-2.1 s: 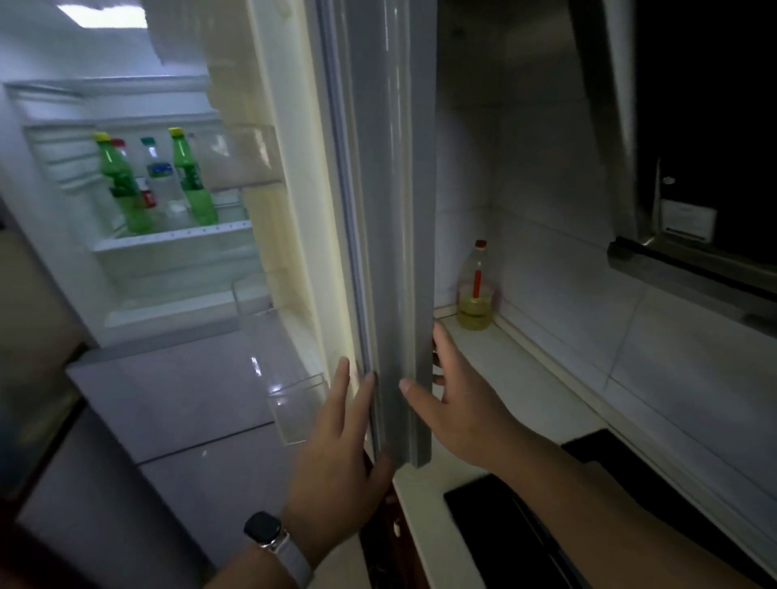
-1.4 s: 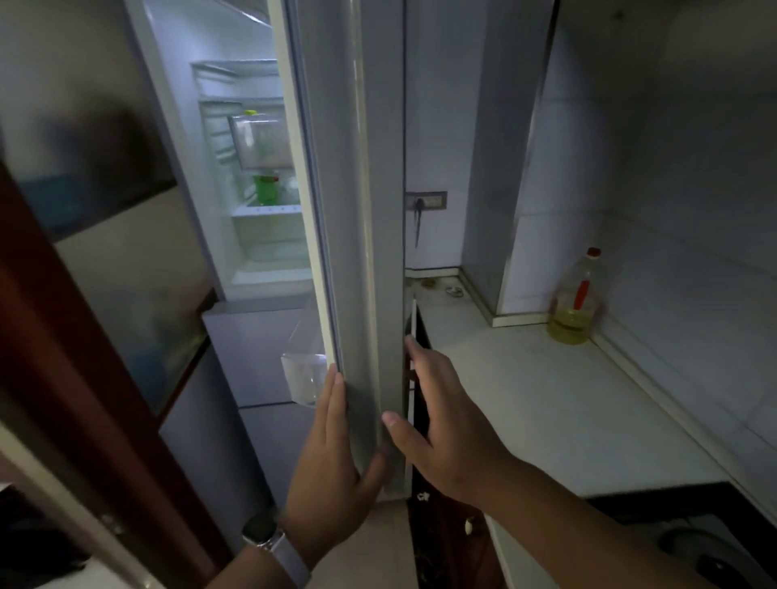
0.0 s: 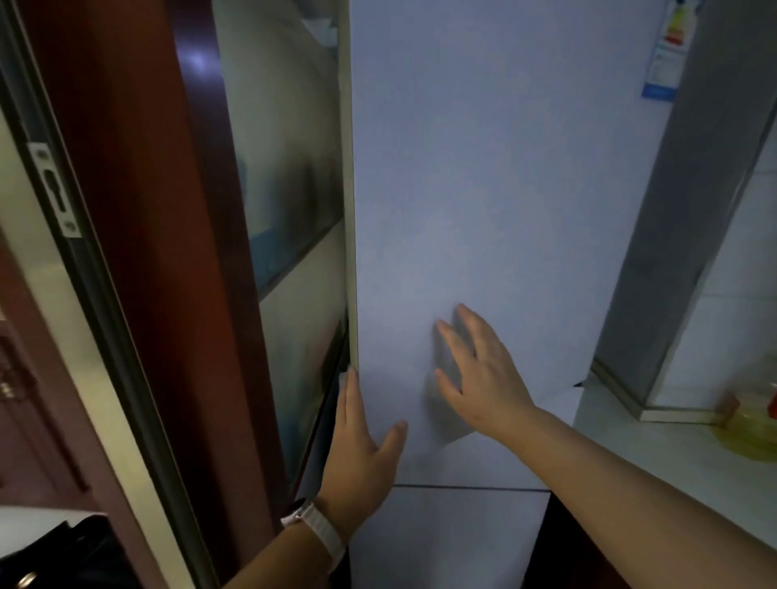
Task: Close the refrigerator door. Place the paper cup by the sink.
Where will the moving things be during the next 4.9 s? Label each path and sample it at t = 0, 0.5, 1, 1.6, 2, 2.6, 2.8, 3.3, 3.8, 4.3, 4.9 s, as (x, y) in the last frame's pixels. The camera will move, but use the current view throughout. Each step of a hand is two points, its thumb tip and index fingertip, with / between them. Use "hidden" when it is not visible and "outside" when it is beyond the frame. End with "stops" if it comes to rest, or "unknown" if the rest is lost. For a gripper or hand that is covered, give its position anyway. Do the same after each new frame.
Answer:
upper refrigerator door: (492, 170) (463, 188) (464, 202) (475, 194) (488, 182) (488, 182) (488, 182) hidden hidden hidden hidden
left hand: (406, 417)/(355, 362) (381, 350)/(329, 319) (379, 311)/(347, 293) (381, 313)/(349, 293) (405, 369)/(400, 330) (614, 504)/(604, 465) outside unknown
right hand: (437, 368)/(443, 320) (414, 334)/(406, 299) (416, 316)/(401, 289) (418, 324)/(402, 299) (453, 349)/(452, 336) (714, 530)/(729, 509) outside unknown

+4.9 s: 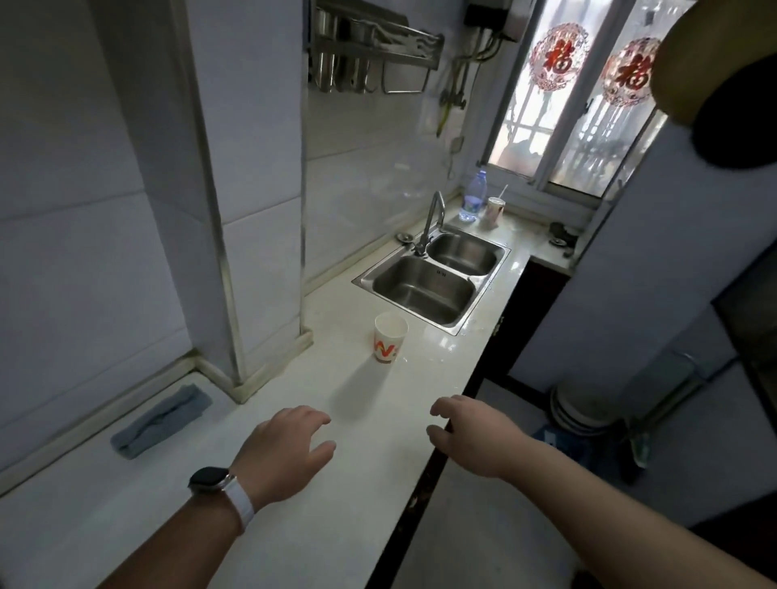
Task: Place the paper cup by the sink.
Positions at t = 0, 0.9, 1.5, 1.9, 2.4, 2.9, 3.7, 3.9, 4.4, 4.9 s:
white paper cup with red logo, no straw: (388, 338) (388, 338) (386, 340) (385, 340) (383, 338) (391, 313) (458, 267) (475, 262) (536, 251) (591, 236)
left hand: (335, 434)/(332, 411) (371, 365)/(358, 358) (404, 352)/(377, 339) (405, 348)/(391, 331) (402, 340)/(383, 329) (413, 319)/(393, 300) (476, 281)/(467, 254) (492, 280)/(479, 252) (545, 272)/(539, 251) (609, 251)/(596, 232)
right hand: (426, 424)/(430, 407) (408, 356)/(405, 352) (416, 341)/(408, 344) (407, 340)/(395, 342) (398, 337)/(392, 337) (407, 316)/(398, 319) (473, 269)/(459, 276) (493, 263)/(479, 270) (558, 247)/(539, 259) (609, 235)/(589, 245)

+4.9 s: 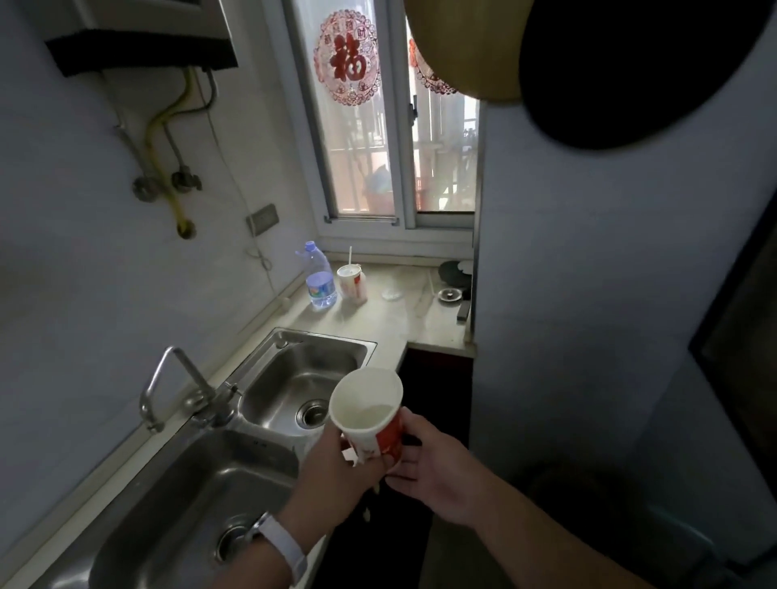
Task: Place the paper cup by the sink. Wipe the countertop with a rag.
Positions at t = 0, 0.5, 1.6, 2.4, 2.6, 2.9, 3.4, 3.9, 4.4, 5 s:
white paper cup with red logo, no straw: (369, 415) (379, 353) (301, 285) (323, 304) (326, 308) (330, 313) (333, 318) (332, 310) stops
left hand: (395, 467)/(368, 411) (398, 391)/(379, 355) (319, 299)/(303, 294) (338, 315)/(329, 310) (339, 324)/(328, 320) (344, 321)/(329, 318) (344, 318)/(333, 330) (326, 321)/(313, 310) (293, 316)/(282, 310) (247, 382)/(225, 384)
right hand: (396, 412)/(374, 433) (403, 351)/(386, 370) (315, 282)/(304, 295) (334, 300)/(332, 311) (338, 301)/(337, 308) (343, 300)/(340, 305) (344, 304)/(341, 308) (348, 294)/(345, 298) (317, 292)/(316, 291) (282, 367)/(270, 363)

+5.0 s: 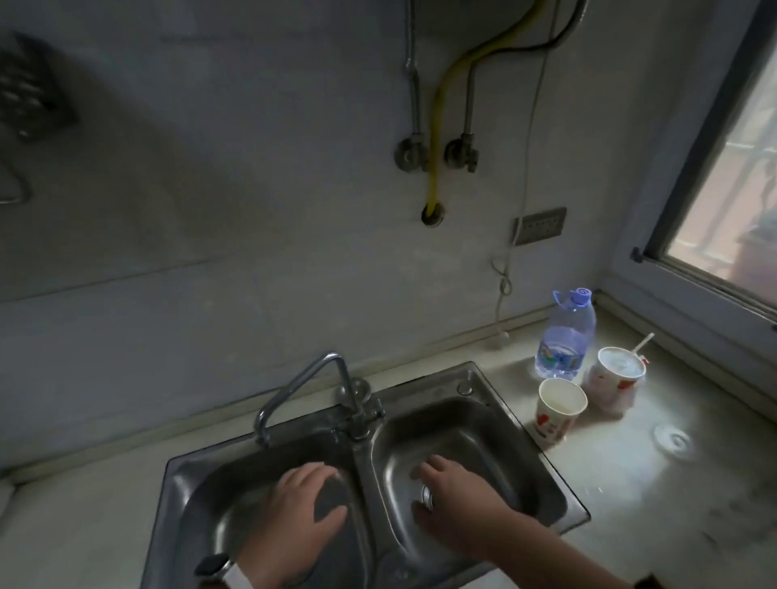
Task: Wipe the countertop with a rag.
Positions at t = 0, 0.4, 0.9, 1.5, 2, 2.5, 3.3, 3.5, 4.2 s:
left hand: (347, 502)/(340, 459) (287, 573)/(264, 531) outside unknown
right hand: (411, 501)/(407, 468) (355, 523)/(349, 495) outside outside unknown

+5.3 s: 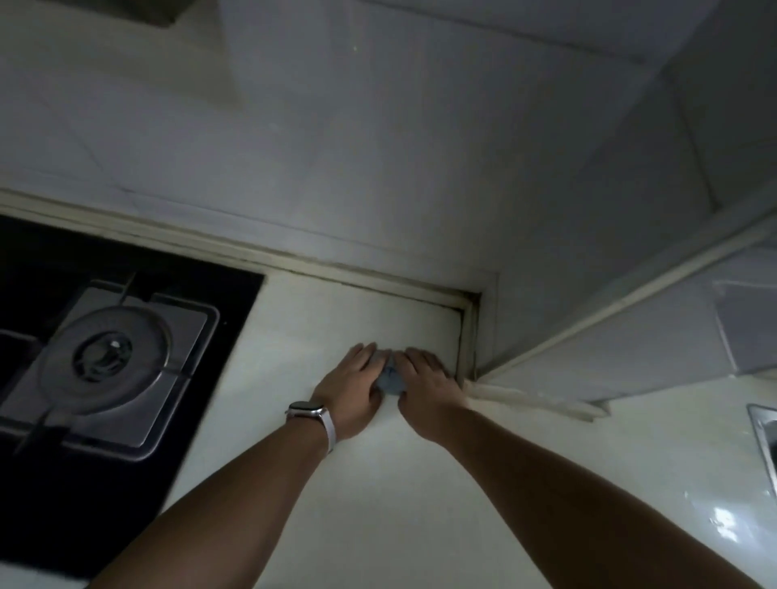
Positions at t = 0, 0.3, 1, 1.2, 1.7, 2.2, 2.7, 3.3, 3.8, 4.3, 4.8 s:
gray-blue rag: (390, 374) (394, 426) (430, 520) (452, 541) outside outside (520, 540) (531, 543) (594, 543) (682, 566) (747, 568)
left hand: (374, 386)/(384, 347) (382, 442)/(384, 399) (414, 553)/(430, 510) (436, 577)/(456, 535) outside outside (530, 540)/(530, 505) (545, 568)/(562, 512) (606, 567)/(632, 523) outside/(717, 556) outside
right hand: (406, 388)/(395, 347) (411, 451)/(399, 404) (456, 573)/(442, 511) outside/(474, 530) outside/(588, 587) outside outside/(554, 557) outside/(545, 573) outside/(612, 575) outside outside

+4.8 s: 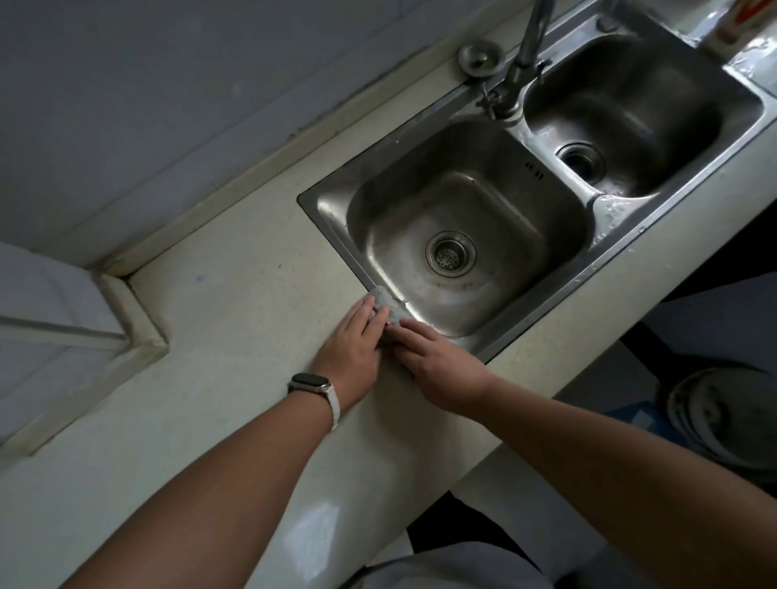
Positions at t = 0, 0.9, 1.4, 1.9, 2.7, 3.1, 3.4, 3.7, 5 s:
gray-blue rag: (387, 325) (292, 405) (194, 522) (199, 521) (337, 407) (387, 335) (402, 319) (375, 319) (100, 501)
left hand: (376, 350)/(381, 310) (278, 405)/(279, 370) (176, 539)/(182, 497) (197, 542)/(196, 486) (338, 429)/(336, 376) (384, 353)/(385, 309) (390, 326)/(397, 295) (362, 323)/(371, 304) (106, 519)/(105, 470)
right hand: (406, 360)/(395, 347) (312, 430)/(293, 406) (215, 569)/(199, 535) (209, 577)/(198, 526) (360, 465)/(344, 422) (405, 375)/(388, 347) (415, 349)/(399, 322) (393, 351)/(371, 330) (112, 551)/(97, 501)

